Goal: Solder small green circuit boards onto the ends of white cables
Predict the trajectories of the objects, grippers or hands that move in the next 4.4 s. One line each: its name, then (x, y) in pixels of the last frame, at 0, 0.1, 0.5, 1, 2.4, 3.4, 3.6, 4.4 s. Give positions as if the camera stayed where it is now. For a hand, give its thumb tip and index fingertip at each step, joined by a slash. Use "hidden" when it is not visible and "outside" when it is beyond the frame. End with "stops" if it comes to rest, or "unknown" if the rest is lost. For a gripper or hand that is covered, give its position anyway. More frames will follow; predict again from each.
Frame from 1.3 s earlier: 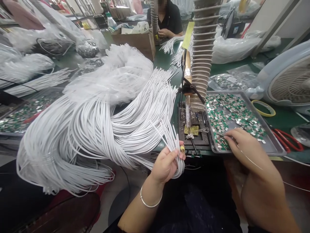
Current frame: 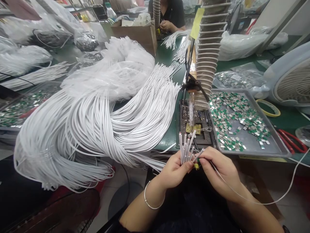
bunch of white cables: (186, 150) (187, 152) (176, 144) (174, 146) (176, 140) (177, 137) (178, 135) (177, 131)
solder wire: (245, 197) (244, 198) (245, 203) (241, 202) (244, 191) (246, 196) (249, 192) (244, 183)
small green circuit board: (198, 159) (197, 159) (197, 158) (192, 154) (194, 141) (193, 139) (192, 138) (194, 133)
left hand: (194, 162)/(193, 164) (194, 162)/(193, 166) (186, 153)/(190, 152) (189, 153)/(191, 154) (189, 144)/(188, 151) (191, 142)/(188, 143) (191, 141)/(189, 141) (193, 138)/(190, 136)
right hand: (201, 160)/(193, 161) (200, 161)/(194, 163) (199, 160)/(197, 165) (193, 159)/(190, 163) (200, 144)/(196, 141) (209, 150)/(207, 138) (206, 148)/(202, 141) (202, 144)/(196, 140)

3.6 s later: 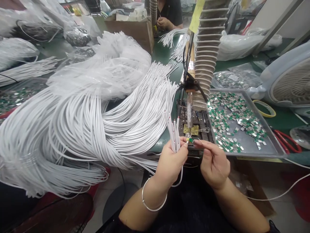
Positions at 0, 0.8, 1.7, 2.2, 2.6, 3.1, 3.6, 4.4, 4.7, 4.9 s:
bunch of white cables: (175, 137) (175, 133) (174, 133) (177, 137) (177, 139) (178, 133) (177, 130) (178, 137) (179, 147) (169, 148)
solder wire: (249, 198) (245, 189) (245, 186) (246, 190) (246, 189) (247, 181) (245, 179) (246, 181) (248, 186) (264, 203)
small green circuit board: (190, 140) (192, 136) (192, 136) (192, 140) (191, 144) (191, 137) (190, 134) (190, 138) (190, 149) hidden
left hand: (189, 144)/(186, 143) (191, 140)/(188, 138) (190, 141)/(187, 138) (189, 144)/(188, 147) (190, 147)/(189, 151) (188, 142)/(188, 145) (187, 138)/(187, 141) (188, 144)/(189, 147) (191, 152)/(190, 155) (185, 150)/(187, 157)
right hand: (204, 151)/(200, 144) (200, 146)/(194, 142) (199, 147)/(193, 142) (200, 146)/(194, 141) (199, 148)/(192, 144) (202, 146)/(197, 142) (199, 144)/(193, 141) (199, 147)/(192, 144) (200, 154)/(193, 149) (213, 155)/(205, 149)

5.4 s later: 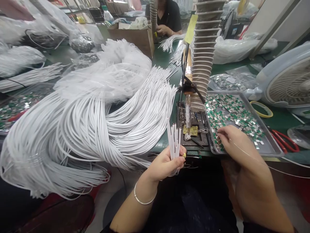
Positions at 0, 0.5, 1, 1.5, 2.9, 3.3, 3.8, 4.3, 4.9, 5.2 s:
bunch of white cables: (174, 144) (176, 146) (178, 148) (175, 142) (173, 139) (174, 135) (175, 134) stops
solder wire: (266, 166) (261, 174) (245, 178) (240, 184) (239, 184) (238, 187) (240, 182) stops
small green circuit board: hidden (219, 132) (199, 148) (191, 148) (188, 145) (188, 141) (189, 139) (191, 138) stops
left hand: (186, 158)/(182, 156) (183, 159)/(187, 157) (187, 160)/(192, 159) (188, 150)/(186, 148) (187, 144)/(185, 144) (187, 141)/(184, 141) (188, 140)/(185, 142) (190, 141)/(187, 140) (189, 139)/(187, 137) (188, 138)/(186, 137)
right hand: (220, 134)/(217, 135) (221, 136)/(217, 136) (199, 149)/(196, 151) (194, 147)/(192, 148) (200, 150)/(193, 142) (197, 156)/(192, 150) (199, 154)/(193, 149) (199, 151)/(193, 146) (198, 148)/(193, 143) (198, 147)/(192, 142)

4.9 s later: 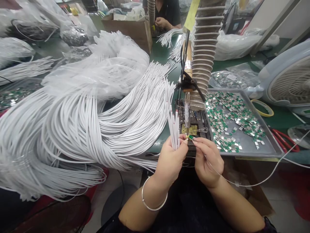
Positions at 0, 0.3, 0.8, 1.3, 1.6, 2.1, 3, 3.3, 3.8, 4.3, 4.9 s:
bunch of white cables: (174, 133) (173, 132) (172, 132) (172, 132) (172, 132) (172, 136) (176, 131) (176, 130) (175, 130) (181, 142) (169, 141)
solder wire: (241, 186) (241, 186) (240, 186) (241, 187) (241, 187) (244, 184) (242, 176) (242, 177) (241, 176) (243, 182) (276, 188)
small green circuit board: (191, 137) (190, 137) (189, 136) (190, 136) (189, 137) (190, 144) (189, 136) (189, 135) (187, 135) (188, 143) (207, 175)
left hand: (188, 139)/(185, 138) (187, 139)/(184, 137) (186, 138)/(184, 136) (187, 138)/(185, 137) (187, 139)/(185, 138) (187, 145)/(185, 149) (186, 140)/(185, 141) (184, 139)/(185, 139) (183, 139)/(184, 138) (188, 149)/(189, 154) (180, 149)/(176, 158)
right hand: (197, 149)/(193, 144) (197, 148)/(192, 144) (196, 147)/(190, 142) (196, 147)/(191, 142) (196, 149)/(191, 143) (197, 146)/(192, 145) (198, 148)/(193, 143) (198, 146)/(192, 141) (195, 146)/(190, 141) (197, 154)/(190, 149) (233, 146)/(226, 140)

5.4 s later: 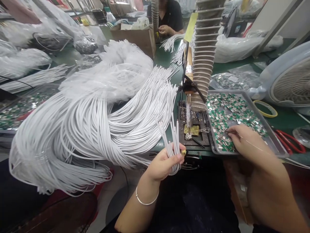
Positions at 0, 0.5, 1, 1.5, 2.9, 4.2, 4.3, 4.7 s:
bunch of white cables: (173, 145) (172, 144) (173, 146) (173, 144) (179, 141) (178, 136) (178, 135) (178, 133)
solder wire: (266, 153) (268, 158) (270, 158) (273, 162) (244, 179) (245, 182) (243, 176) (242, 179)
small green circuit board: hidden hidden (234, 131) (238, 131) (194, 144) (193, 139) (193, 138) (192, 136)
left hand: (183, 156)/(184, 150) (180, 157)/(180, 149) (182, 159)/(181, 155) (184, 152)/(181, 151) (192, 147)/(191, 145) (190, 142)/(189, 141) (189, 141)/(189, 140) (188, 139)/(188, 137)
right hand: (230, 133)/(228, 133) (232, 134)/(229, 133) (238, 133)/(234, 132) (243, 136)/(238, 133) (198, 147)/(196, 147) (203, 151)/(198, 145) (201, 150)/(196, 145) (198, 147)/(193, 141)

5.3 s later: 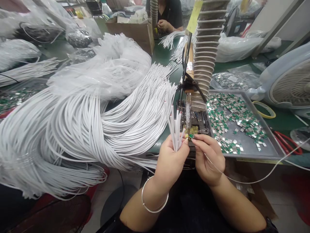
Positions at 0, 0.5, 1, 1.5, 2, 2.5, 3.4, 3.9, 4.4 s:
bunch of white cables: (177, 134) (176, 134) (176, 139) (177, 140) (176, 134) (177, 132) (177, 134) (176, 136) (175, 133)
solder wire: (245, 183) (243, 179) (247, 179) (246, 184) (243, 171) (244, 173) (243, 174) (243, 169) (243, 171)
small green circuit board: (191, 136) (191, 137) (192, 143) (190, 144) (188, 137) (189, 135) (188, 136) (189, 138) (190, 138)
left hand: (186, 140)/(187, 138) (186, 140)/(186, 138) (188, 146)/(186, 149) (188, 148)/(188, 151) (186, 142)/(185, 145) (185, 139)/(185, 141) (185, 141)/(186, 143) (186, 142)/(187, 146) (186, 139)/(187, 142)

